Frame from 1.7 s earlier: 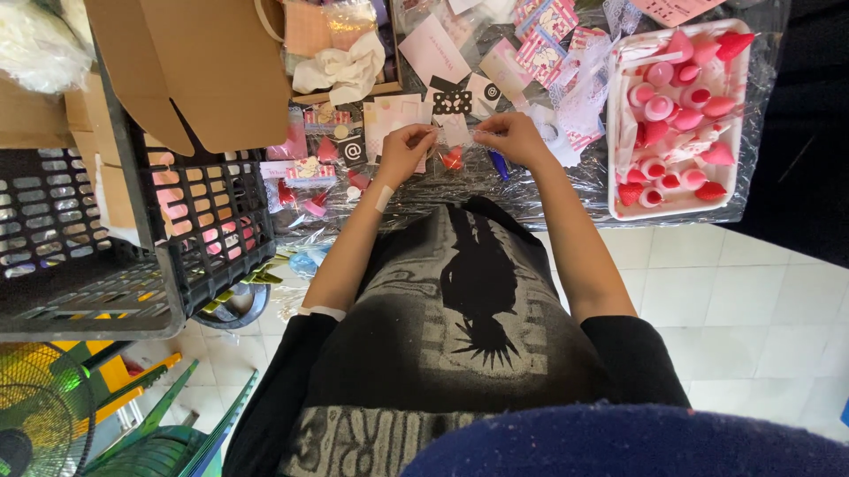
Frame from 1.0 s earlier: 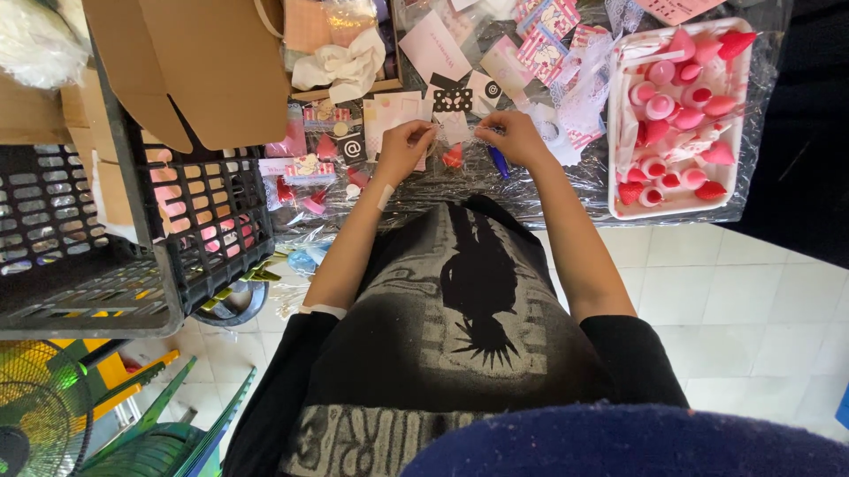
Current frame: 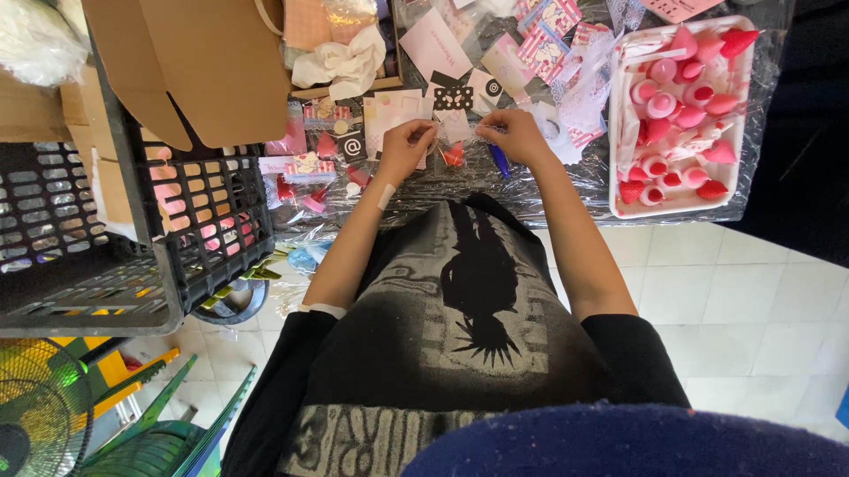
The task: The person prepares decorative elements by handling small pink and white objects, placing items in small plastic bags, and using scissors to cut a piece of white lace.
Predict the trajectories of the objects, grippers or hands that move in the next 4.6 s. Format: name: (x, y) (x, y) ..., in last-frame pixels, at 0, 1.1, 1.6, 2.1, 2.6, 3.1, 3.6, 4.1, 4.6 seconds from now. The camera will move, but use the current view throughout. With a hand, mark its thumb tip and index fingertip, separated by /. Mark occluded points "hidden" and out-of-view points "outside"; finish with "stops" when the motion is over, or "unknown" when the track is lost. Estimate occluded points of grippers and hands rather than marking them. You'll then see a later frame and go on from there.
right hand: (478, 132)/(482, 127) (476, 132)/(481, 127) (477, 132)/(481, 127) (477, 132)/(483, 127) (475, 136)/(477, 123) (445, 133)/(448, 126) (446, 132)/(450, 126) (455, 136)/(460, 130) (463, 133)/(467, 129)

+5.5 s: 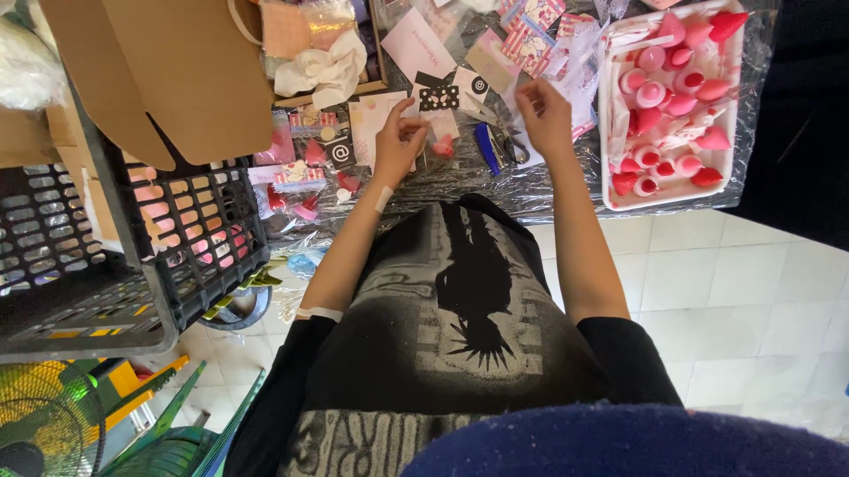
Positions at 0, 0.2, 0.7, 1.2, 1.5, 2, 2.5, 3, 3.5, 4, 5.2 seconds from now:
short white lace strip: hidden (498, 115) (462, 146) (449, 151) (450, 149) (452, 125) (449, 122) (441, 120) stops
left hand: (426, 130)/(413, 98) (425, 128)/(410, 96) (441, 149)/(438, 127) (434, 154)/(435, 147) (426, 147)/(426, 148) (432, 130)/(420, 123) (430, 125)/(419, 129) (423, 124)/(419, 126) stops
right hand: (519, 95)/(520, 93) (506, 114)/(505, 110) (468, 146)/(465, 145) (467, 155)/(464, 150) (473, 146)/(477, 144) (481, 118)/(486, 112) (474, 117)/(477, 111) (464, 118)/(467, 110) (459, 116)/(462, 105) (461, 113)/(466, 109) (464, 113)/(468, 110)

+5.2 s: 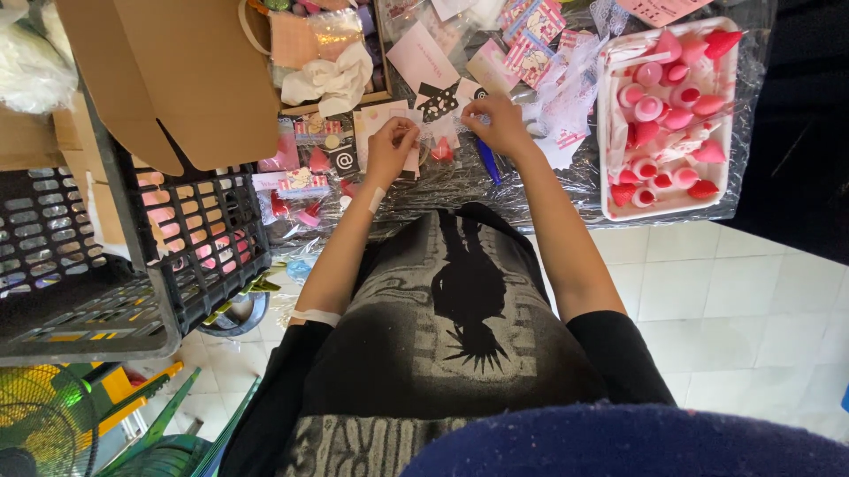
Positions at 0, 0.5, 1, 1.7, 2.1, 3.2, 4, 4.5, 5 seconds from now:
short white lace strip: (439, 129) (461, 129) (477, 139) (463, 132) (456, 127) (449, 128) stops
black-handled scissors: (495, 127) (495, 127) (495, 127) (495, 127) (517, 130) (491, 156) stops
left hand: (417, 130)/(414, 128) (467, 137)/(470, 109) (475, 138)/(472, 132) (457, 126)/(456, 123) (447, 125)/(446, 123) (446, 120)/(445, 119) (446, 121)/(440, 97) (447, 128)/(449, 124) (449, 122)/(448, 119)
right hand: (463, 121)/(467, 119) (472, 137)/(474, 131) (482, 137)/(484, 132) (516, 152)/(532, 122) (509, 154)/(509, 132) (485, 184)/(479, 162) (478, 177)/(473, 161) (490, 176)/(480, 167) (481, 179)/(478, 169)

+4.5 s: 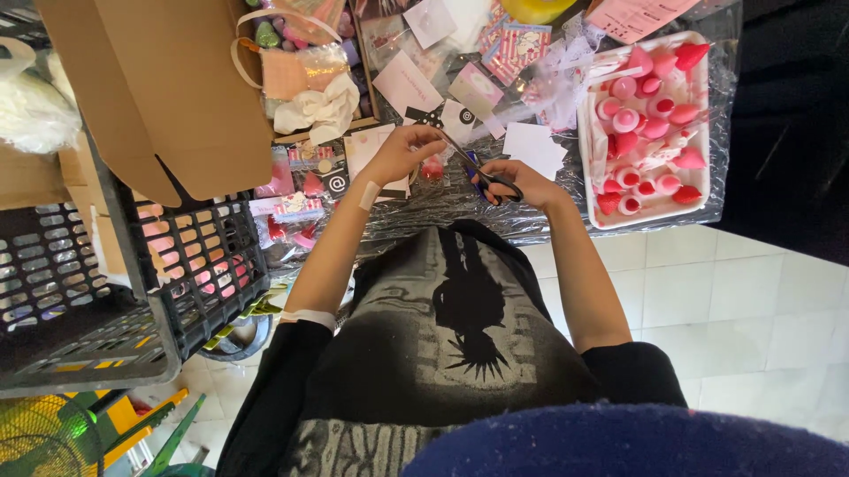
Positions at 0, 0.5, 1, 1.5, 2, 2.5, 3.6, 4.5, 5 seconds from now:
short white lace strip: (442, 151) (443, 150) (445, 149) (443, 154) (447, 156) (447, 155) (454, 170) (438, 148) (428, 157)
black-handled scissors: (476, 171) (475, 170) (476, 171) (470, 176) (475, 177) (476, 174) (473, 178) (535, 151) (536, 150)
left hand: (442, 148)/(444, 144) (444, 143)/(443, 140) (445, 144)/(442, 143) (442, 147)/(440, 147) (446, 151)/(444, 150) (448, 149)/(442, 150) (455, 168)/(451, 165) (433, 147)/(433, 145) (422, 148)/(429, 148)
right hand: (485, 192)/(475, 184) (477, 195)/(474, 185) (481, 186)/(470, 188) (465, 200)/(464, 195) (473, 193)/(473, 196) (474, 188)/(475, 194) (470, 201)/(471, 198) (523, 178)/(551, 139) (449, 174)/(457, 130)

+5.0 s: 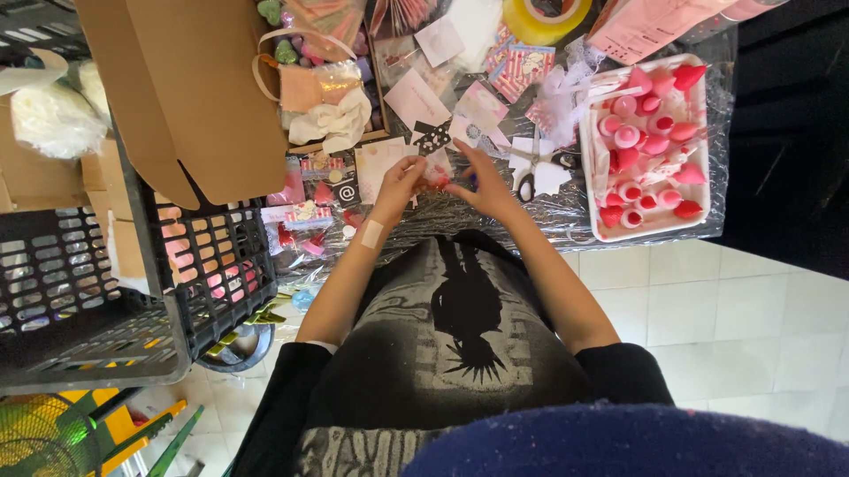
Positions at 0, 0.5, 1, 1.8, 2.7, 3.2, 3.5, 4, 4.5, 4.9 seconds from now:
short white lace strip: (427, 172) (434, 189) (433, 183) (434, 160) stops
left hand: (421, 164)/(428, 164) (418, 185)/(418, 182) (419, 181)/(418, 177) (416, 157)/(408, 145) (413, 161)/(406, 150) (417, 167)/(408, 155) stops
right hand: (446, 189)/(455, 147) (453, 192)/(453, 191) (443, 186)/(441, 183) (447, 162)/(462, 145) (455, 164)/(456, 160) stops

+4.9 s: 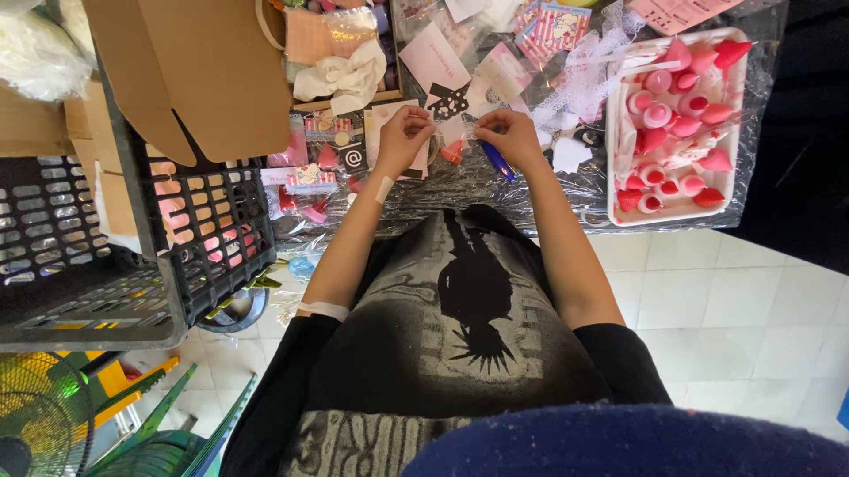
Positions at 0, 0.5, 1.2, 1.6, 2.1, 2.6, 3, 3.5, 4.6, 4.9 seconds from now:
short white lace strip: (452, 130) (452, 129) (452, 128) (453, 130) (469, 140) (481, 149) (482, 146) (466, 137) (469, 139) (466, 146)
left hand: (433, 128)/(427, 116) (433, 127)/(427, 117) (433, 127)/(426, 117) (433, 127)/(426, 117) (464, 147)/(465, 118) (477, 150)/(469, 144) (471, 161)/(459, 157) (446, 155)/(441, 154) (463, 160)/(457, 162) (465, 166)/(455, 169)
right hand: (476, 133)/(480, 127) (476, 131)/(479, 126) (477, 132)/(480, 126) (477, 131)/(479, 127) (476, 149)/(478, 147) (487, 145)/(487, 141) (492, 131)/(492, 127) (487, 131)/(488, 123) (480, 121)/(482, 111) (473, 128)/(475, 110)

